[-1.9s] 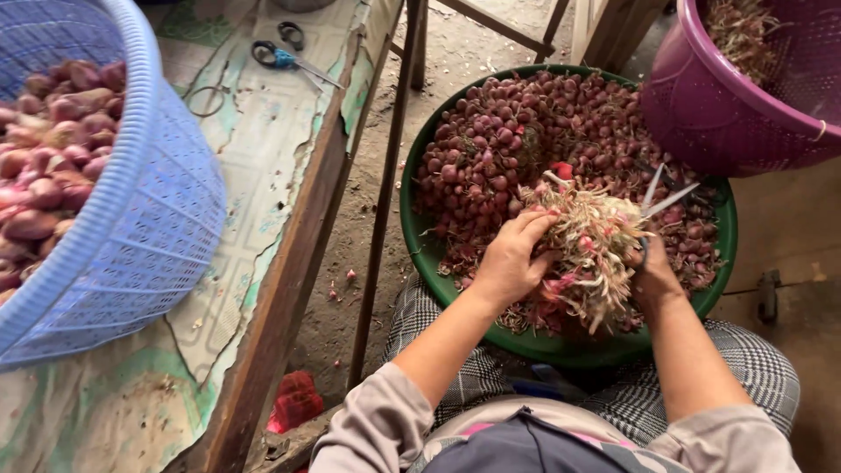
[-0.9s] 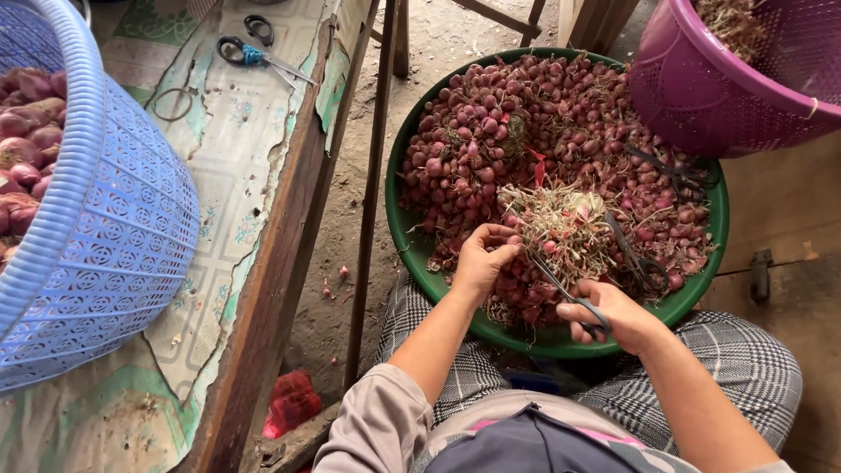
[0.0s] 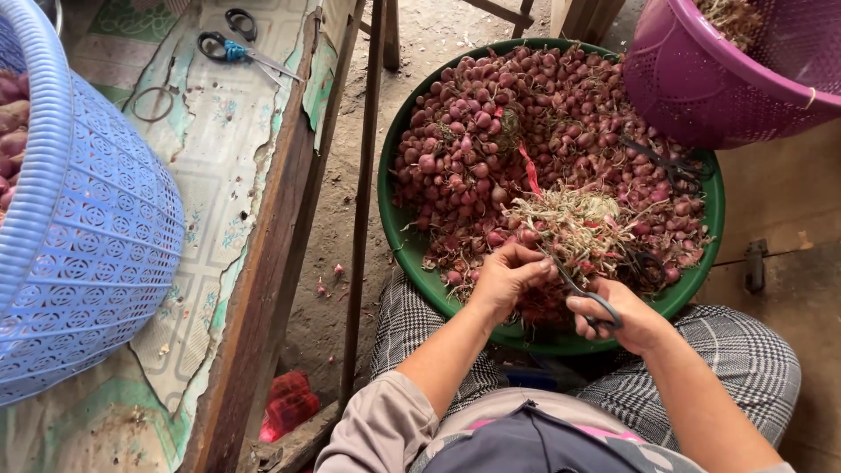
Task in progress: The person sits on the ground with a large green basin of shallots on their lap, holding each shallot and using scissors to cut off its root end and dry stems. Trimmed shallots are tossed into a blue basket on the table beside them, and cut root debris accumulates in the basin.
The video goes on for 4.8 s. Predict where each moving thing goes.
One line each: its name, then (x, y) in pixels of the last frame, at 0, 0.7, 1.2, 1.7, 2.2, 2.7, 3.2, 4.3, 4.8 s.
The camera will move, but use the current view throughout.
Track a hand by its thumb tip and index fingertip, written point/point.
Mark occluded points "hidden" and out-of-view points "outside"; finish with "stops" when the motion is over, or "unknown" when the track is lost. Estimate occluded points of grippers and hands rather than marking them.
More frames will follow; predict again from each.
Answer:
dark-handled metal scissors: (577, 289) (580, 290) (564, 279) (581, 283) (571, 298) (590, 297) (560, 305) (552, 319) (547, 306)
shallot bunch with dry stems: (568, 247) (559, 243) stops
handful of trimmed shallots: (541, 267) (523, 229) (522, 244) (495, 251) (504, 259) (508, 269) (503, 276) (489, 273) (497, 280)
left hand: (542, 260)/(539, 255) (521, 236)/(513, 223) (527, 247)/(520, 243) (513, 245)/(510, 242) (523, 263)/(516, 260) (528, 270)/(514, 266) (520, 275)/(519, 274) (505, 276)/(496, 277) (517, 281)/(511, 280)
right hand: (571, 300)/(574, 301) (567, 304)/(577, 298) (546, 287)/(559, 280) (566, 297)/(578, 289) (562, 315)/(572, 309) (579, 314)/(587, 305) (551, 321)/(559, 312) (543, 336)/(553, 322) (533, 320)/(550, 309)

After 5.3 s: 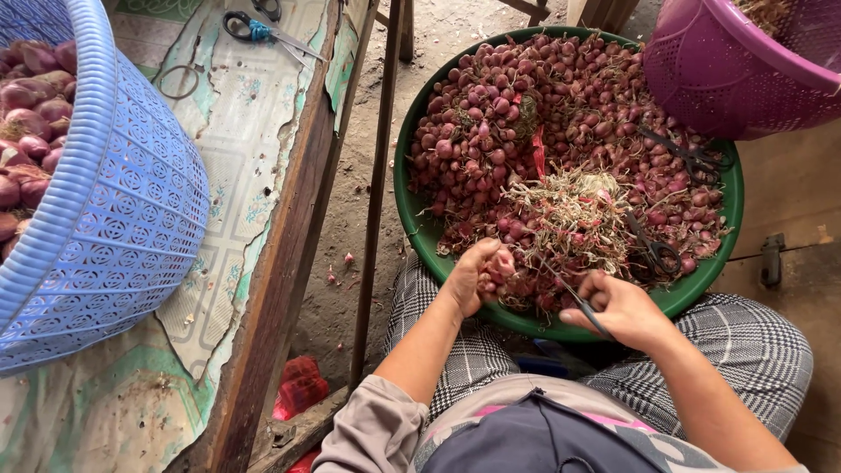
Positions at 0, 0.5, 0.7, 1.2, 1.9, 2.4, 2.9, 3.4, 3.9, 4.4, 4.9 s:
dark-handled metal scissors: (578, 300) (567, 295) (568, 296) (568, 291) (536, 254) (479, 199) (622, 229) (627, 245) (611, 247) (586, 269) (608, 268)
handful of trimmed shallots: (497, 269) (504, 263) (504, 264) (510, 265) (504, 246) hidden hidden hidden hidden hidden hidden
left hand: (502, 250)/(501, 259) (516, 268)/(508, 247) (522, 268)/(516, 261) (520, 272)/(521, 265) (498, 224)/(509, 234) (157, 58)/(79, 39) (566, 223)/(565, 222) (561, 241)/(557, 232) (552, 231)/(552, 214) (552, 228)/(545, 221) (535, 230)/(536, 225)
right hand: (563, 316)/(581, 303) (556, 313)/(569, 300) (557, 315)/(569, 302) (557, 306)/(567, 297) (520, 269)/(525, 235) (453, 222)/(455, 164) (599, 230)/(623, 205) (602, 249)/(628, 227) (589, 248)/(608, 232) (574, 281)/(582, 280) (590, 278)/(596, 268)

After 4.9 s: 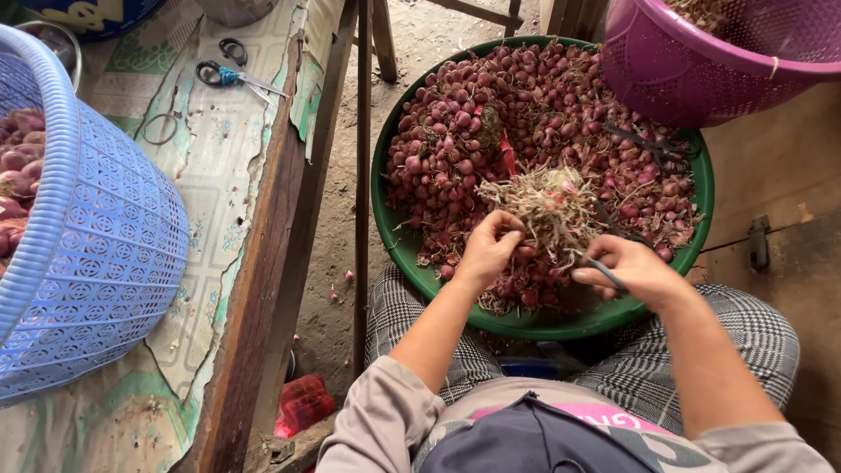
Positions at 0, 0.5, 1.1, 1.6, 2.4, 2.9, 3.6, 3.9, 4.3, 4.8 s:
dark-handled metal scissors: (595, 264) (570, 232) (600, 224) (614, 281) (577, 270) (553, 279) (575, 273) (556, 266) (553, 266) (580, 277)
handful of trimmed shallots: hidden hidden hidden hidden hidden (508, 255) (504, 233) (506, 244) (503, 244) (489, 253)
left hand: (521, 233)/(522, 228) (535, 232)/(515, 213) (509, 214)/(510, 216) (497, 234)/(490, 222) (497, 244)/(494, 238) (518, 259)/(508, 247) (516, 237)/(509, 225) (520, 241)/(517, 237) (521, 242)/(516, 239) (510, 239)/(499, 243)
right hand: (577, 275)/(585, 265) (551, 236)/(577, 205) (574, 230)/(579, 205) (586, 290)/(597, 273) (554, 282)/(567, 267) (542, 296)/(556, 283) (564, 291)/(575, 281) (541, 278)/(552, 268) (538, 277)/(547, 268) (564, 291)/(572, 278)

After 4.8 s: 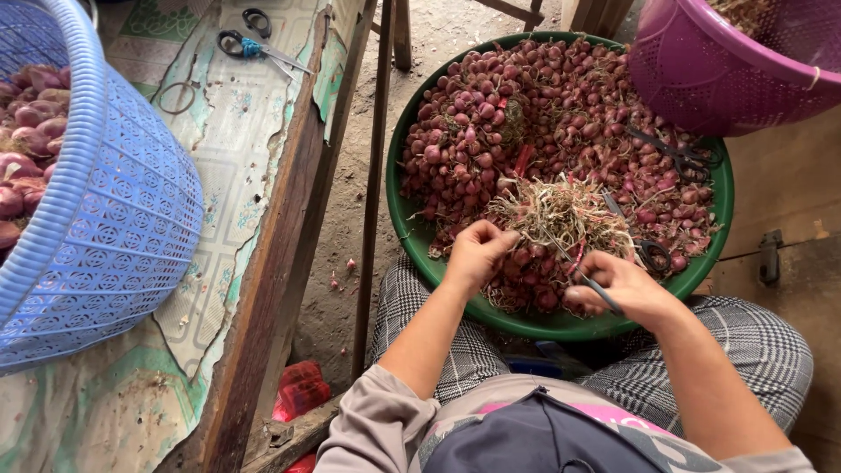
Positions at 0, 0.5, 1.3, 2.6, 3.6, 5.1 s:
dark-handled metal scissors: (587, 280) (574, 291) (562, 280) (560, 256) (551, 229) (531, 241)
handful of trimmed shallots: (497, 250) (510, 253) (501, 258) (523, 250) (522, 255) (508, 244)
left hand: (519, 238)/(508, 240) (522, 262)/(518, 253) (522, 261)/(514, 261) (530, 248)/(537, 241) (540, 260)/(535, 208) (501, 210)/(514, 211)
right hand: (570, 293)/(578, 281) (565, 310)/(575, 298) (551, 297)/(565, 285) (546, 267)/(552, 231) (541, 245)/(542, 216) (519, 248)/(530, 217)

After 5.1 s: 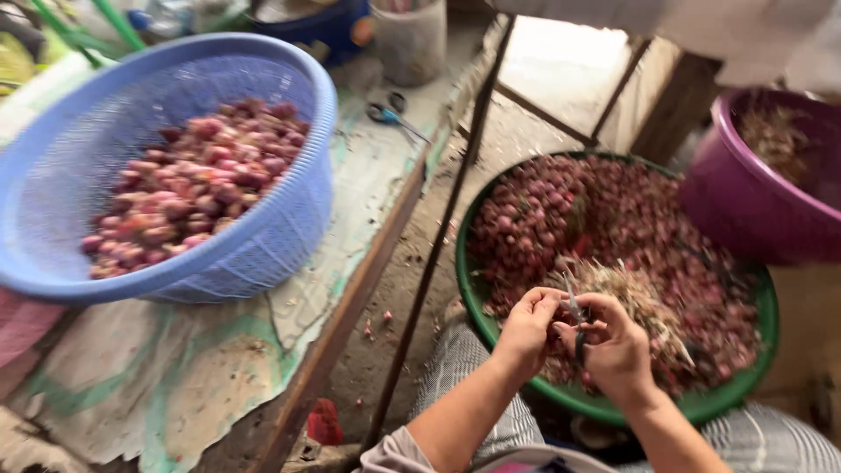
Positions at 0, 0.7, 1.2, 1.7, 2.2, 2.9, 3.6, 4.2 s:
dark-handled metal scissors: (578, 321) (582, 243) (649, 333) (643, 323) (674, 335) (608, 367) (643, 365) (613, 359)
shallot bunch with dry stems: (615, 309) (615, 309) (607, 315) (598, 308) (594, 312) stops
left hand: (551, 288)/(562, 292) (340, 132)/(256, 76) (608, 335)/(611, 317) (569, 292)/(577, 275) (589, 327)/(586, 311) (580, 328)/(568, 314) (596, 336)/(583, 318) (583, 325)/(578, 324)
right hand: (565, 324)/(580, 298) (557, 244)/(581, 214) (634, 331)/(667, 310) (617, 312)/(645, 292) (646, 328)/(677, 315) (598, 381)/(601, 375) (625, 373)/(630, 366) (597, 369)/(608, 368)

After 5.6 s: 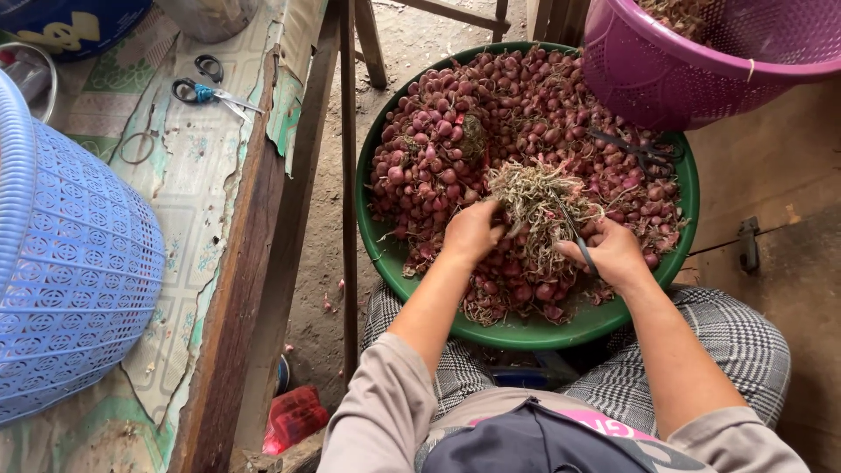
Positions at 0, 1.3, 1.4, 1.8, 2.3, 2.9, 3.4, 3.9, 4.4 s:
dark-handled metal scissors: (578, 239) (532, 257) (534, 257) (530, 256) (571, 270) (559, 267) (567, 246) (557, 271) (559, 269)
handful of trimmed shallots: hidden (491, 243) (491, 243) (494, 249) (491, 253) (488, 256) (495, 216) (476, 242) (491, 253)
left hand: (501, 229)/(502, 205) (488, 225)/(503, 237) (491, 225)/(504, 239) (495, 231)/(504, 246) (511, 252)/(498, 244) (508, 255)/(504, 249) (519, 216)/(509, 206) (499, 239)/(501, 234) (513, 253)/(515, 250)
right hand: (560, 245)/(578, 236) (515, 265)/(524, 261) (516, 267)/(525, 261) (517, 270)/(526, 259) (562, 290)/(566, 277) (541, 278)/(553, 263) (547, 251)/(560, 240) (546, 293)/(559, 268) (543, 283)/(554, 263)

